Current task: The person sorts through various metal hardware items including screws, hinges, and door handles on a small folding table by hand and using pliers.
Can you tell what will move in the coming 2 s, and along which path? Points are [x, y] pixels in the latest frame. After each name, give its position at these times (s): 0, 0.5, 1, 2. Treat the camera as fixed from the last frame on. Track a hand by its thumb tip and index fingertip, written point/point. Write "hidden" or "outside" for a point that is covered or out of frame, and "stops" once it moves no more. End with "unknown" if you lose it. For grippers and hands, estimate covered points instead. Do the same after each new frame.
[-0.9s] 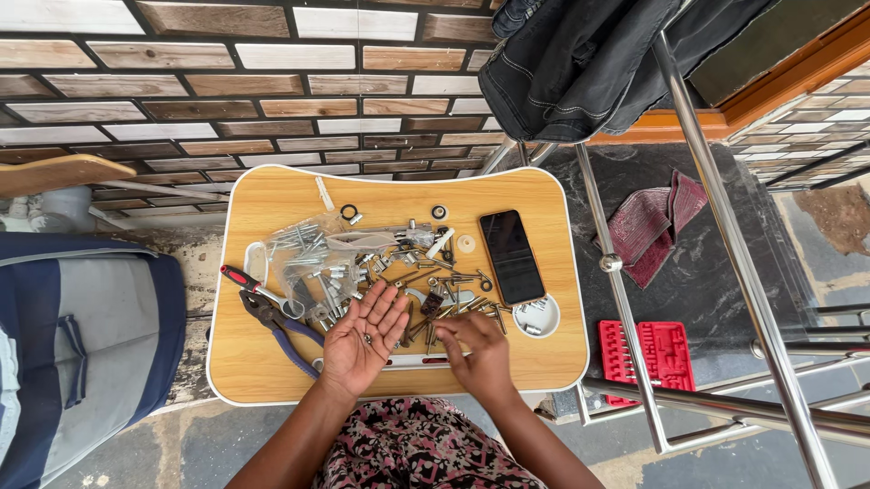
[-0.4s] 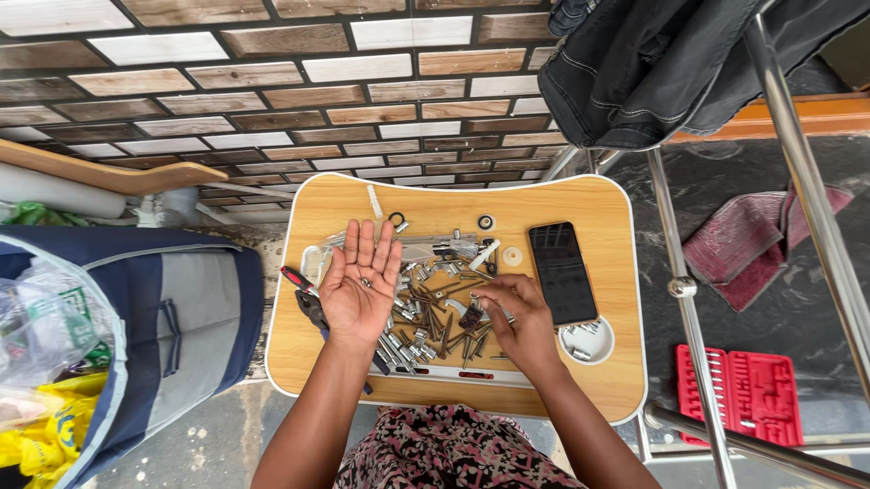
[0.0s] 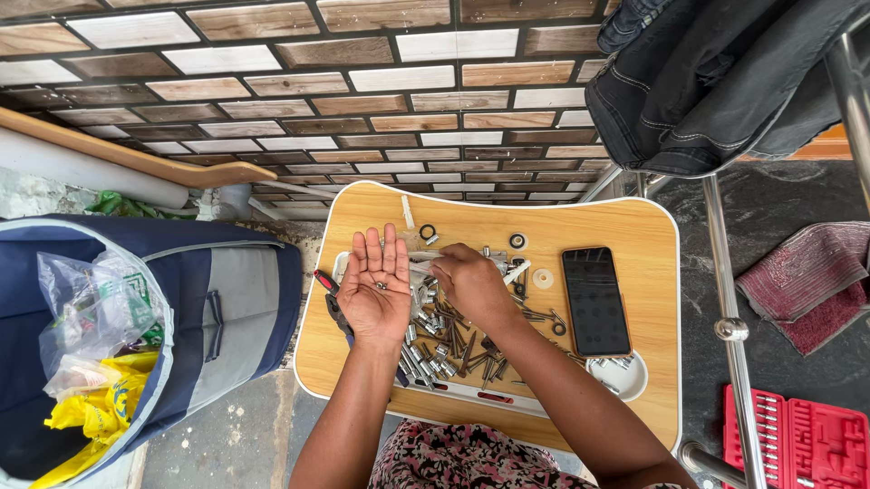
small metal nut: [379, 285] [393, 274] hidden hidden
clear plastic bag of screws: [419, 265] [428, 259] [426, 259] [363, 267]
left hand: [350, 254]/[359, 234] [359, 250]/[377, 228] [365, 260]/[400, 213] [315, 301]/[314, 280]
right hand: [431, 271]/[432, 264] [436, 285]/[432, 257] [438, 285]/[426, 249] [445, 241]/[421, 226]

